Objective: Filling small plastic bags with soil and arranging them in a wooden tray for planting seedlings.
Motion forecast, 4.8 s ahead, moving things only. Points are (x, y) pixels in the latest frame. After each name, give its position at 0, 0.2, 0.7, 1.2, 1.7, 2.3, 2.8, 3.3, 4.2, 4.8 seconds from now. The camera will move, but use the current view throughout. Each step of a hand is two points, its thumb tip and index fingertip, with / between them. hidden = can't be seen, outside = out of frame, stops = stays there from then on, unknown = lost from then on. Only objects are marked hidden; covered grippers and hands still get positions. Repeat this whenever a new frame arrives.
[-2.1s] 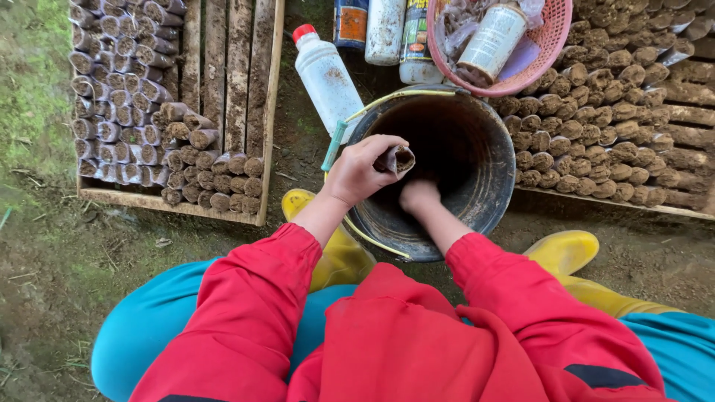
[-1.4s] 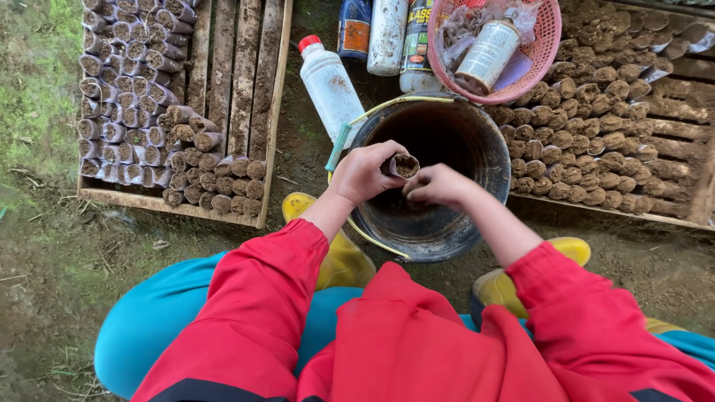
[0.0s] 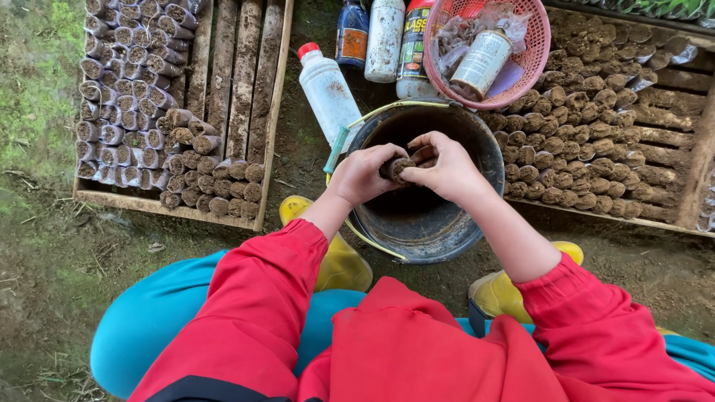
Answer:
small plastic seedling bag: (399, 170) (398, 166) (398, 163) (394, 154) (397, 157) (396, 164) (393, 164) (394, 169) (556, 163) (632, 192)
left hand: (406, 181)/(405, 154) (403, 181)/(404, 150) (404, 178)/(403, 146) (406, 168)/(401, 135) (403, 173)/(404, 140) (399, 180)/(396, 145) (402, 181)/(400, 133) (408, 184)/(393, 115) (407, 196)/(431, 165) (419, 169)/(427, 158)
right hand: (405, 173)/(414, 148) (405, 167)/(409, 147) (425, 167)/(436, 161) (390, 209)/(392, 208) (386, 198)/(387, 188) (408, 175)/(402, 151) (416, 168)/(395, 132) (419, 193)/(394, 145) (553, 192)/(543, 170) (613, 209)/(618, 192)

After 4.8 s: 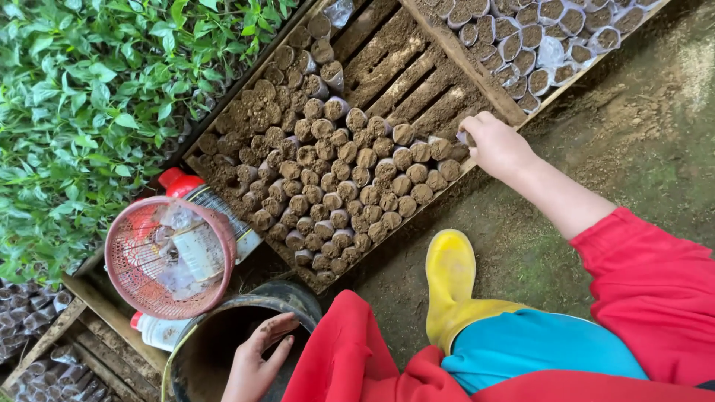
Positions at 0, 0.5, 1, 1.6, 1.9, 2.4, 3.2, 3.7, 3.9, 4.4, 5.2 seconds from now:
small plastic seedling bag: (464, 140) (463, 151) (452, 156) (459, 158) (461, 158) (465, 162) (407, 205) hidden hidden hidden hidden
small plastic seedling bag: hidden hidden hidden hidden hidden hidden hidden hidden hidden (273, 320) (244, 348)
left hand: (290, 343)/(292, 319) (293, 339)/(293, 315) (291, 341)/(292, 318) (294, 347)/(294, 322) (297, 346)/(297, 321) (296, 349)/(296, 323) (256, 394)/(245, 365) outside/(237, 384) (249, 398)/(235, 381) (265, 352)/(252, 335) (240, 371)/(230, 358)
right hand: (477, 150)/(466, 131) (481, 160)/(463, 146) (469, 165)/(445, 146) (478, 169)/(456, 146) (475, 173)/(465, 152) (480, 178)/(459, 147) (279, 293)/(272, 293) (299, 294)/(303, 294) (307, 302)/(308, 298) (288, 306)/(289, 296) (248, 335)/(261, 334)

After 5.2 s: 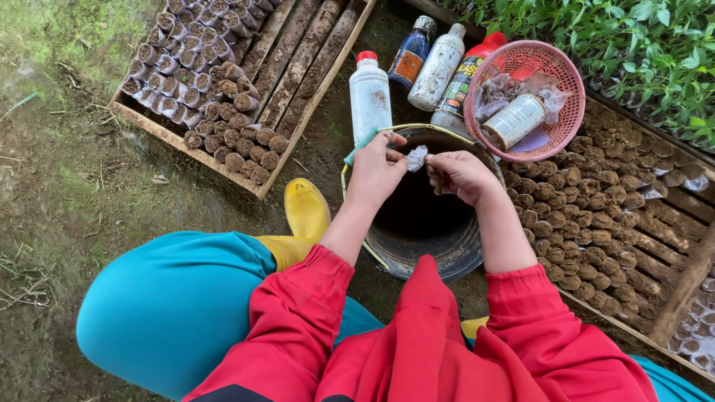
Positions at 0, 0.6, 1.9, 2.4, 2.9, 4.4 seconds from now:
small plastic seedling bag: (416, 159) (410, 163) (400, 150) (404, 150) (410, 162) (414, 171)
left hand: (401, 162)/(402, 145) (409, 160)/(409, 154) (386, 150)/(398, 155) (390, 146)/(400, 156) (404, 160)/(410, 155) (411, 179)/(411, 156)
right hand: (424, 158)/(429, 170) (420, 167)/(420, 161) (425, 196)/(433, 196) (379, 204)/(387, 189) (399, 214)/(394, 204) (435, 170)/(429, 150)

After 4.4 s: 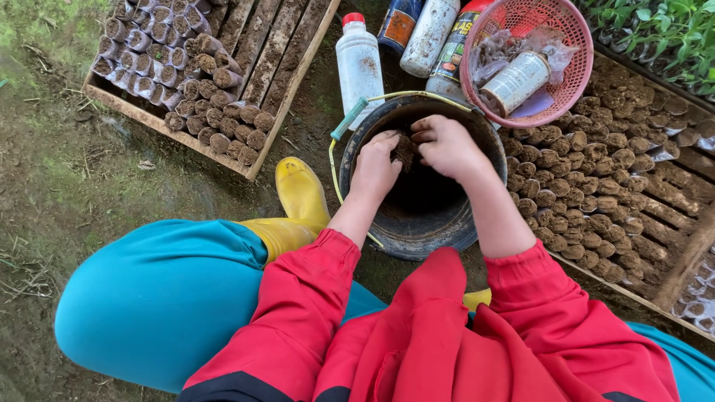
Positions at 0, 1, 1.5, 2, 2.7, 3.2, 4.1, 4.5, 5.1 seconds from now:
small plastic seedling bag: (401, 151) (406, 152) (396, 136) (395, 145) (407, 154) stops
left hand: (398, 159)/(398, 135) (410, 162)/(416, 124) (400, 143)/(404, 118) (402, 156)/(401, 131) (404, 162)/(410, 142) (404, 161)/(406, 143) stops
right hand: (423, 149)/(416, 128) (419, 152)/(415, 136) (416, 177)/(428, 171) (381, 209)/(376, 197) (426, 144)/(428, 133) (414, 146)/(418, 133) (415, 161)/(412, 141) (419, 161)/(414, 146) (417, 162)/(411, 140)

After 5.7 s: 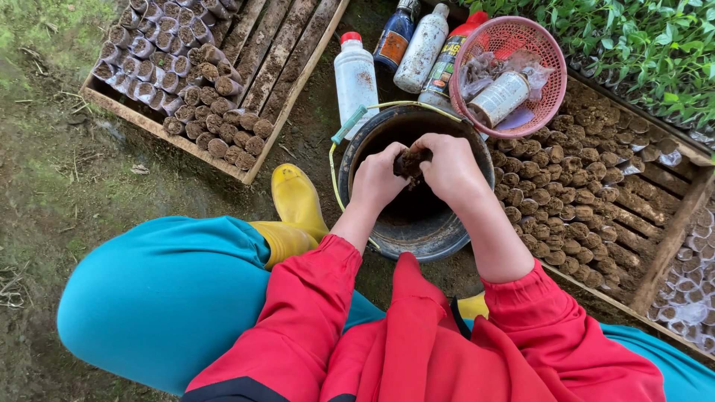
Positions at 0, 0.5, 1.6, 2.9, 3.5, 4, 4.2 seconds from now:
small plastic seedling bag: (406, 165) (404, 163) (403, 161) (403, 157) (403, 159) (395, 167) (393, 179)
left hand: (404, 172)/(405, 157) (410, 171)/(410, 156) (404, 172)/(404, 147) (403, 167)/(406, 144) (408, 166)/(409, 146) (416, 179)/(397, 138) (403, 194)/(386, 150)
right hand: (421, 165)/(414, 150) (406, 165)/(420, 147) (408, 202)/(416, 199) (426, 161)/(423, 138) (422, 171)/(404, 141) (417, 182)/(396, 151) (402, 188)/(400, 167)

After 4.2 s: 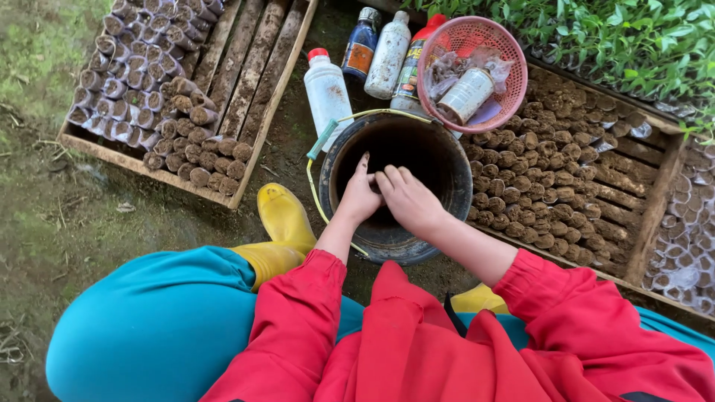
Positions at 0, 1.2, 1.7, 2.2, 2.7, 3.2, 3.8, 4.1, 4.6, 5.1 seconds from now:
small plastic seedling bag: (375, 184) (676, 183) (628, 227) (603, 221) (611, 224) (649, 197) hidden hidden hidden hidden
small empty clear plastic bag: hidden hidden hidden hidden hidden hidden (521, 87) (534, 93) (486, 154) (465, 178)
left hand: (389, 197)/(366, 156) (416, 168)/(407, 180) (378, 181)/(373, 176) (338, 198)/(335, 188) (336, 191)/(333, 179) (399, 176)/(398, 154) (407, 215)/(412, 175) (402, 194)/(412, 161) (435, 172)/(440, 147) (459, 184)/(467, 157)
right hand: (385, 192)/(380, 171) (663, 201)/(644, 189) (619, 236)/(610, 232) (594, 243)/(585, 213) (606, 244)/(595, 216) (572, 183)/(581, 175) (535, 111)/(533, 84) (538, 99)/(537, 94) (500, 156)/(488, 148) (479, 186)/(479, 180)

